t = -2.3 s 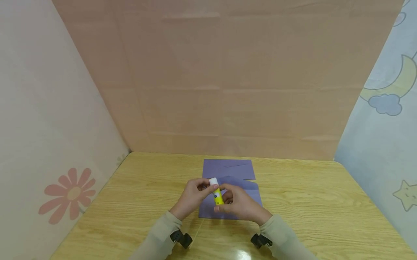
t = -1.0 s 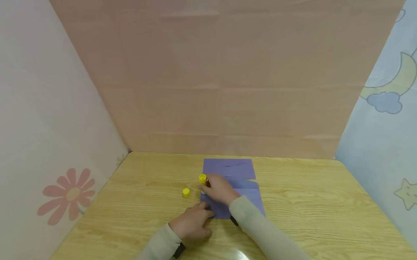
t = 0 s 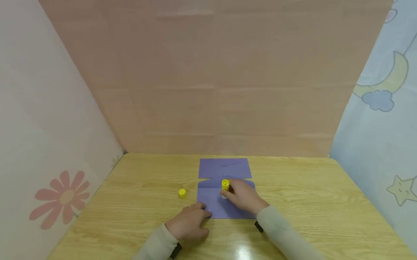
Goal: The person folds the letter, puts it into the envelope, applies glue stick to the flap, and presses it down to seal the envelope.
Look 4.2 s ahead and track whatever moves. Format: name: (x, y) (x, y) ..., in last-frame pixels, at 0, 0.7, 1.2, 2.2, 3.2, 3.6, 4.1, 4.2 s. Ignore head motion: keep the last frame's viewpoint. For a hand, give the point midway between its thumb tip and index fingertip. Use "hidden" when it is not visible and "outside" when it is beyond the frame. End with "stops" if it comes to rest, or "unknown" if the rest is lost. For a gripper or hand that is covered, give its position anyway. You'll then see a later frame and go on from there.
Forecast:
yellow glue stick: (225, 188) (246, 187) (256, 185) (254, 177) (242, 182) (229, 190) (227, 193) hidden
yellow glue stick cap: (182, 193) (182, 193) (182, 193) hidden (188, 187) (205, 189) (210, 188) hidden
left hand: (213, 228) (211, 228) (211, 227) (194, 197) (191, 193) (207, 193) (211, 192) unknown
right hand: (227, 195) (248, 193) (259, 191) (262, 184) (243, 185) (229, 195) (226, 198) unknown

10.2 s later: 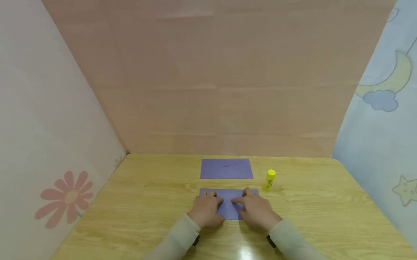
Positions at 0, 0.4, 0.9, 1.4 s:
left hand: (226, 212) (212, 209) (216, 210) unknown
right hand: (239, 209) (255, 206) (251, 204) unknown

